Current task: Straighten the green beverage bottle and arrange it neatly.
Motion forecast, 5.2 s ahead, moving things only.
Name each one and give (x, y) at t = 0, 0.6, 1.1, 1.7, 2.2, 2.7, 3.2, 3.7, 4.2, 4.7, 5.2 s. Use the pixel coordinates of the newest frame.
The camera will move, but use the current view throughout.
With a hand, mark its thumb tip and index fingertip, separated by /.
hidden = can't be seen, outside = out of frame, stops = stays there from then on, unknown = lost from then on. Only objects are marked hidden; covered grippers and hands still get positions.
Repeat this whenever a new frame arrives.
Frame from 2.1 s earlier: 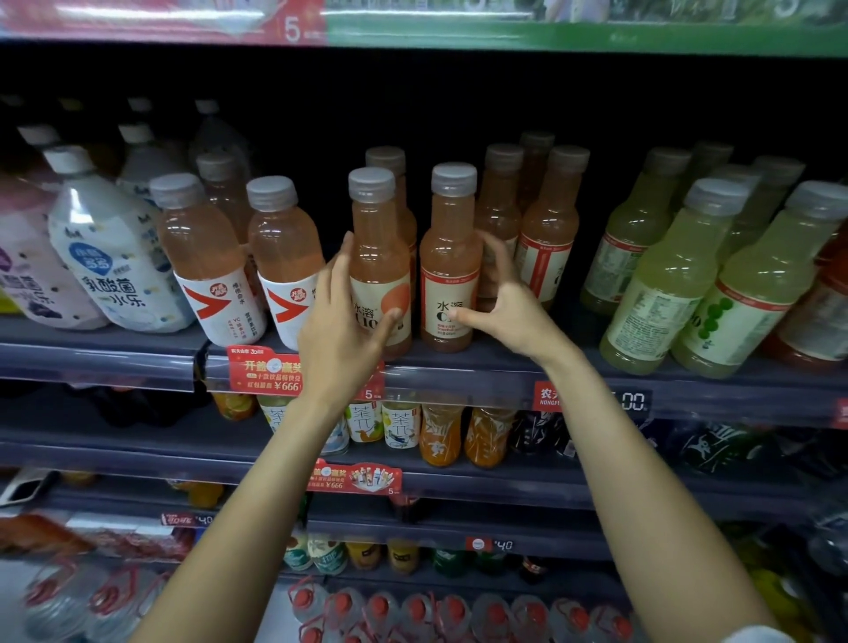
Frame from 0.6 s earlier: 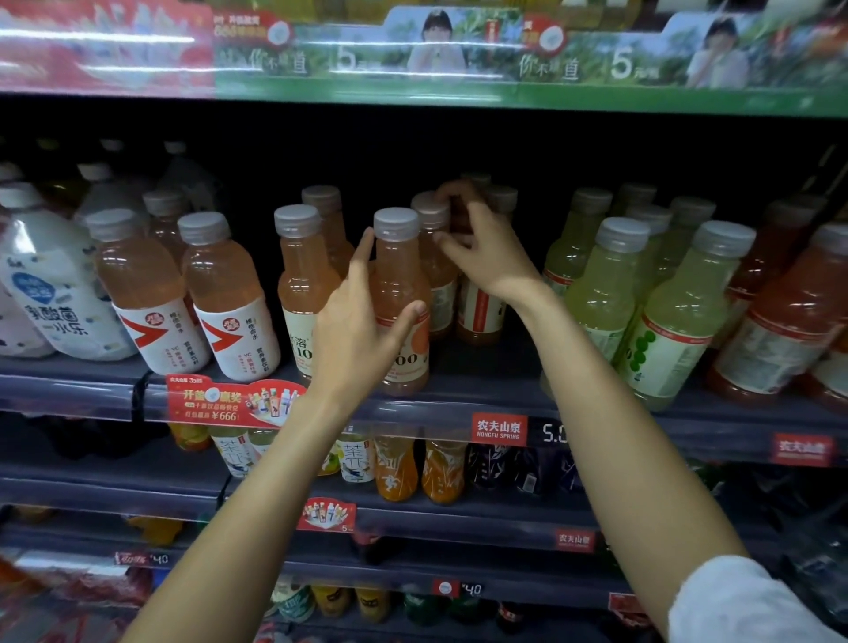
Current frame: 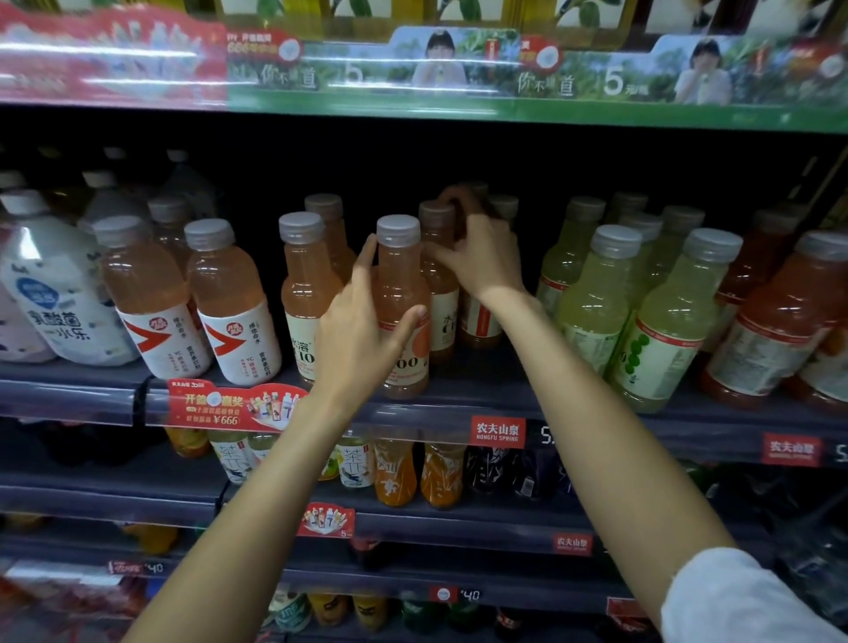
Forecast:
orange C100 drink bottle: (401, 305) (399, 304) (397, 307) (397, 305) (399, 307) (399, 311) (403, 270) stops
orange C100 drink bottle: (440, 278) (424, 243) stops
orange C100 drink bottle: (488, 298) (488, 298) (488, 298) (488, 298) (486, 274) (482, 312) (480, 315) (471, 334) (433, 341) (441, 332) (455, 322)
orange C100 drink bottle: (473, 192) (473, 192) (473, 192) (473, 192) (473, 192) (473, 192) (473, 192) (473, 192) (462, 253) (470, 268) (485, 267)
left hand: (425, 299)/(366, 230) (424, 316)/(370, 241) (407, 342)/(370, 265) (411, 342)/(372, 266) (417, 343)/(373, 269) (415, 345)/(372, 269) (455, 314)/(425, 258) (479, 313)/(426, 256) (446, 324)/(385, 278) (451, 316)/(394, 265) (465, 306)/(410, 248)
right hand: (418, 241)/(438, 202) (444, 281)/(465, 230) (435, 275)/(442, 252) (424, 255)/(432, 230) (468, 292)/(514, 229) (465, 332)/(496, 271) (456, 336)/(506, 277) (531, 292)/(508, 254) (476, 246)/(470, 186) (465, 233)/(479, 203) (484, 232)/(493, 213)

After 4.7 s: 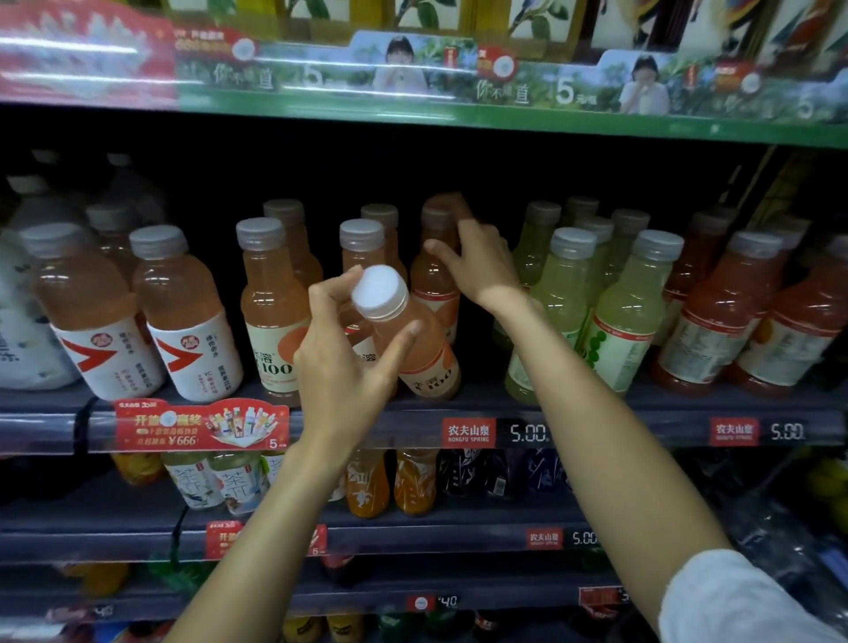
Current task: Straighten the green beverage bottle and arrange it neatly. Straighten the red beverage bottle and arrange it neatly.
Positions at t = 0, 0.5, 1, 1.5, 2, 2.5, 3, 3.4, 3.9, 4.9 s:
orange C100 drink bottle: (360, 262) (360, 262) (360, 262) (360, 262) (371, 308) (367, 314) stops
orange C100 drink bottle: (411, 335) (422, 327) (446, 318) (460, 314) (454, 313) (460, 302) stops
orange C100 drink bottle: (436, 272) (451, 270) (462, 238) stops
left hand: (420, 320)/(360, 271) (433, 309)/(375, 252) (461, 278)/(417, 216) (466, 273)/(432, 216) (382, 304)/(343, 258) (483, 326)/(485, 293) (600, 324)/(534, 258) (586, 308)/(533, 253) (572, 315)/(548, 253) (568, 319)/(517, 244)
right hand: (429, 238)/(442, 208) (448, 236)/(456, 218) (479, 264)/(486, 210) (436, 339)/(484, 267) (434, 338)/(477, 271) (531, 371)/(519, 323) (644, 333)/(644, 298) (558, 375)/(575, 304) (556, 373)/(584, 301) (598, 342)/(655, 298)

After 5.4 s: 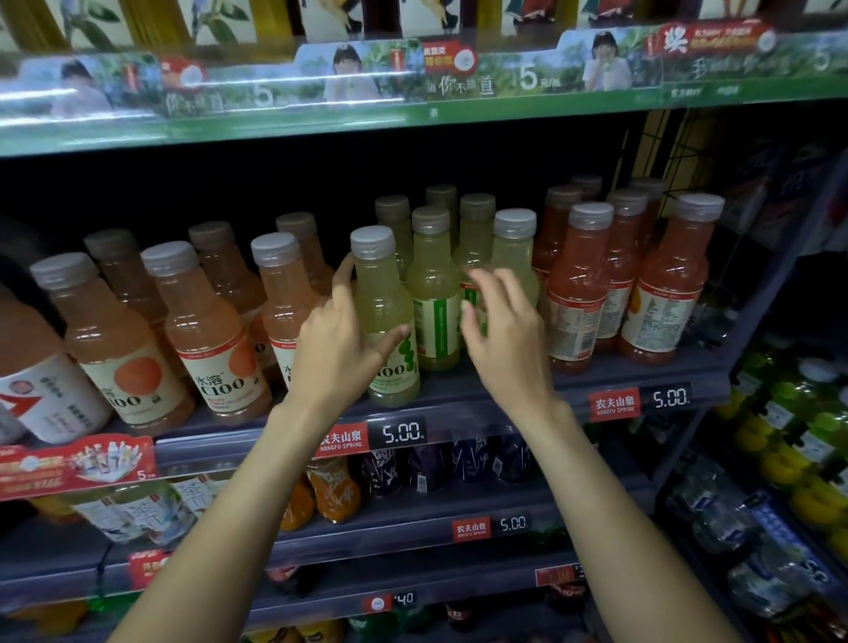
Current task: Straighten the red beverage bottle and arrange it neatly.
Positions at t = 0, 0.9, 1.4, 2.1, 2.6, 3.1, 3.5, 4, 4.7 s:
green C100 drink bottle: (386, 318) (382, 322) (382, 322) (379, 318) (374, 320) (374, 319) (373, 321) (375, 321) (387, 299)
green C100 drink bottle: (435, 289) (426, 297) (410, 278) (364, 220) stops
green C100 drink bottle: (395, 219) (395, 219) (395, 219) (395, 219) (407, 251) (421, 277) (431, 305) (446, 313) (459, 314)
left hand: (407, 320)/(345, 247) (405, 326)/(345, 252) (407, 325)/(346, 250) (405, 323)/(340, 254) (404, 323)/(336, 254) (404, 322)/(336, 253) (406, 321)/(335, 253) (404, 322)/(336, 251) (480, 268)/(430, 184)
right hand: (467, 299)/(471, 262) (409, 249)/(444, 221) (407, 246)/(415, 234) (414, 239)/(412, 216) (411, 242)/(394, 190) (413, 229)/(429, 204) (407, 247)/(424, 206) (419, 251)/(431, 211) (538, 250)/(553, 216)

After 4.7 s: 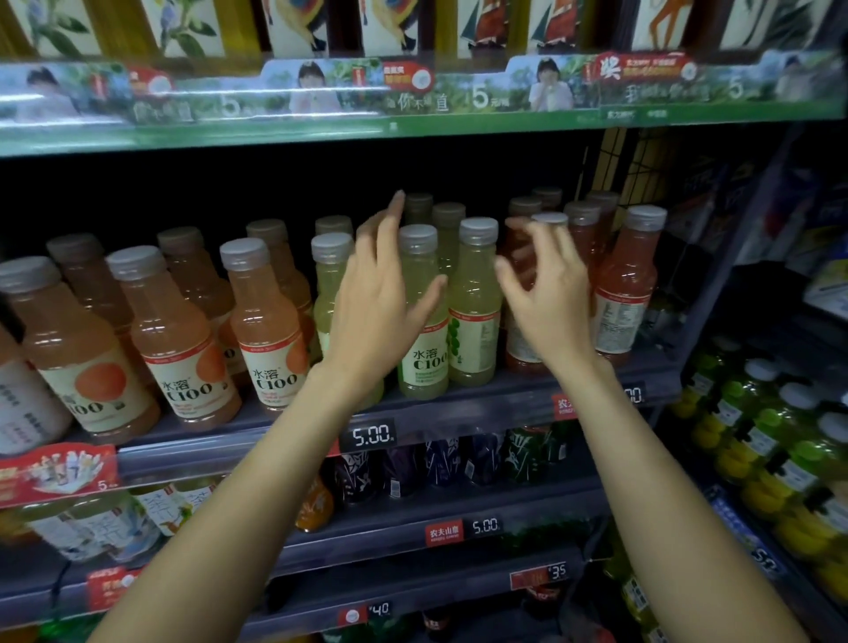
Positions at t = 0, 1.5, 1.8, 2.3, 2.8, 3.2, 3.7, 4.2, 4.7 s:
green C100 drink bottle: (474, 302) (405, 222) stops
green C100 drink bottle: (423, 316) (432, 304) (430, 305) (428, 308) (429, 314) (432, 301) stops
green C100 drink bottle: (419, 208) (419, 208) (419, 208) (419, 208) (419, 208) (419, 208) (419, 208) (415, 204) (449, 256)
green C100 drink bottle: (448, 232) (448, 232) (448, 232) (451, 265) (460, 273) (504, 304) (514, 358) (394, 381) (400, 372)
left hand: (443, 273)/(394, 193) (437, 256)/(395, 227) (426, 260)/(401, 223) (426, 260)/(401, 225) (430, 266)/(407, 222) (506, 340)/(474, 246) (538, 375)/(482, 300) (425, 392)/(357, 324) (437, 386)/(367, 319)
right hand: (498, 257)/(512, 225) (409, 237)/(407, 215) (410, 240)/(404, 213) (453, 225)/(443, 206) (461, 240)/(469, 204) (493, 288)/(513, 255) (517, 260)/(511, 229) (430, 236)/(414, 187) (444, 243)/(457, 207)

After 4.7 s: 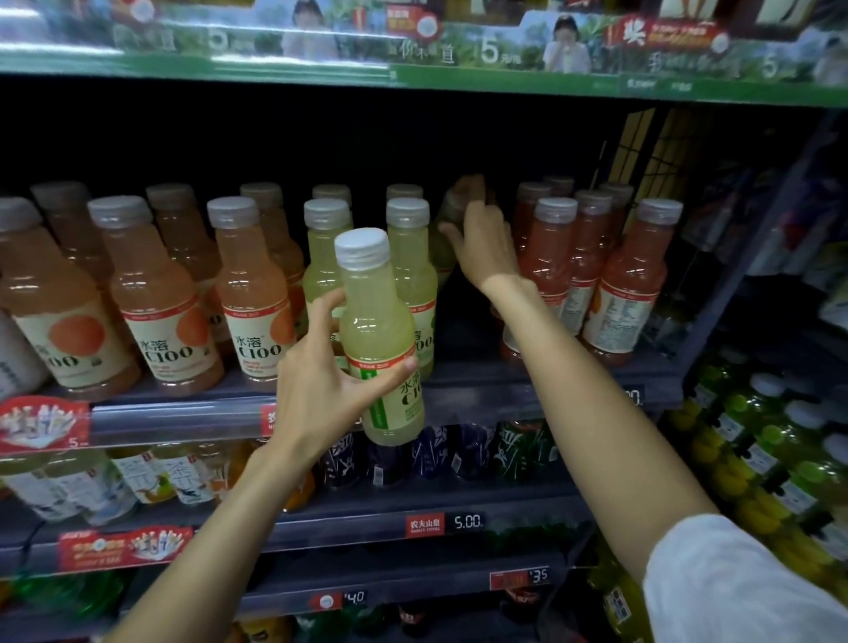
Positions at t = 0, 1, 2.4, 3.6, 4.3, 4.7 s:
green C100 drink bottle: (449, 236) (461, 269) (461, 208) stops
green C100 drink bottle: (379, 339) (395, 319) (480, 288) (487, 278) stops
red C100 drink bottle: (631, 281) (631, 281) (631, 281) (631, 281) (661, 281) (680, 269)
left hand: (422, 364)/(355, 289) (431, 352)/(369, 273) (420, 284)/(370, 211) (546, 311)/(555, 268) (647, 312)/(624, 242) (668, 325)/(636, 293)
right hand: (445, 223)/(462, 186) (458, 209)/(472, 201) (445, 327)/(519, 273) (618, 323)/(639, 293) (683, 305)/(700, 266) (663, 276)/(715, 237)

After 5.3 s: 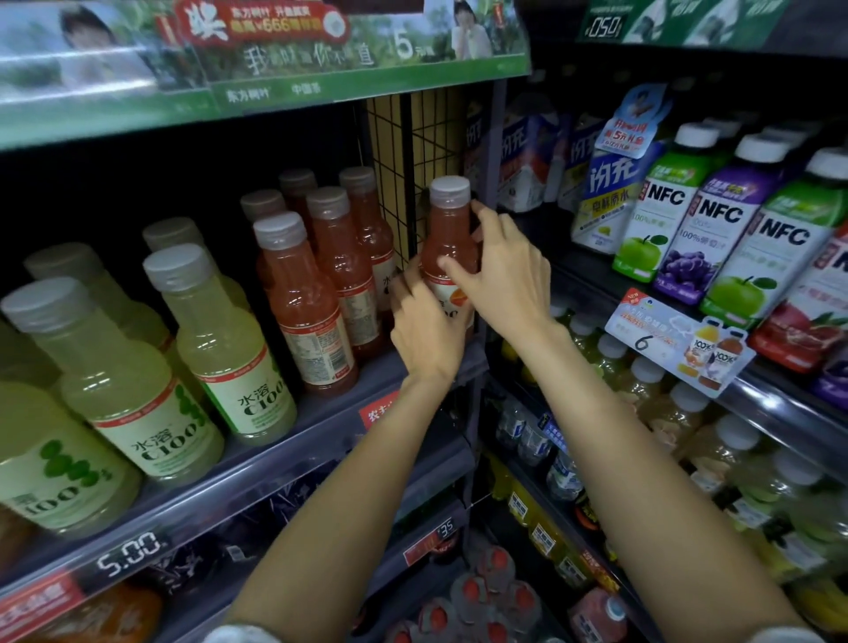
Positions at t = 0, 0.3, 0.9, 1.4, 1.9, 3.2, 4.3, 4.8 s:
red C100 drink bottle: (371, 232) (371, 232) (371, 232) (370, 256) (396, 221) (413, 213) (395, 198) (395, 198)
red C100 drink bottle: (346, 269) (346, 269) (346, 269) (346, 269) (346, 269) (346, 269) (357, 270) (377, 285)
left hand: (469, 298)/(414, 260) (423, 301)/(399, 264) (315, 319)/(320, 273) (320, 331)/(324, 276) (396, 260)/(361, 199) (421, 246)/(393, 228) (308, 349)/(285, 268) (323, 328)/(286, 262)
right hand: (442, 253)/(476, 197) (444, 254)/(472, 211) (379, 302)/(365, 248) (391, 232)/(381, 213) (420, 204)/(419, 198) (445, 292)/(483, 243) (336, 255)/(362, 204) (354, 257)/(380, 218)

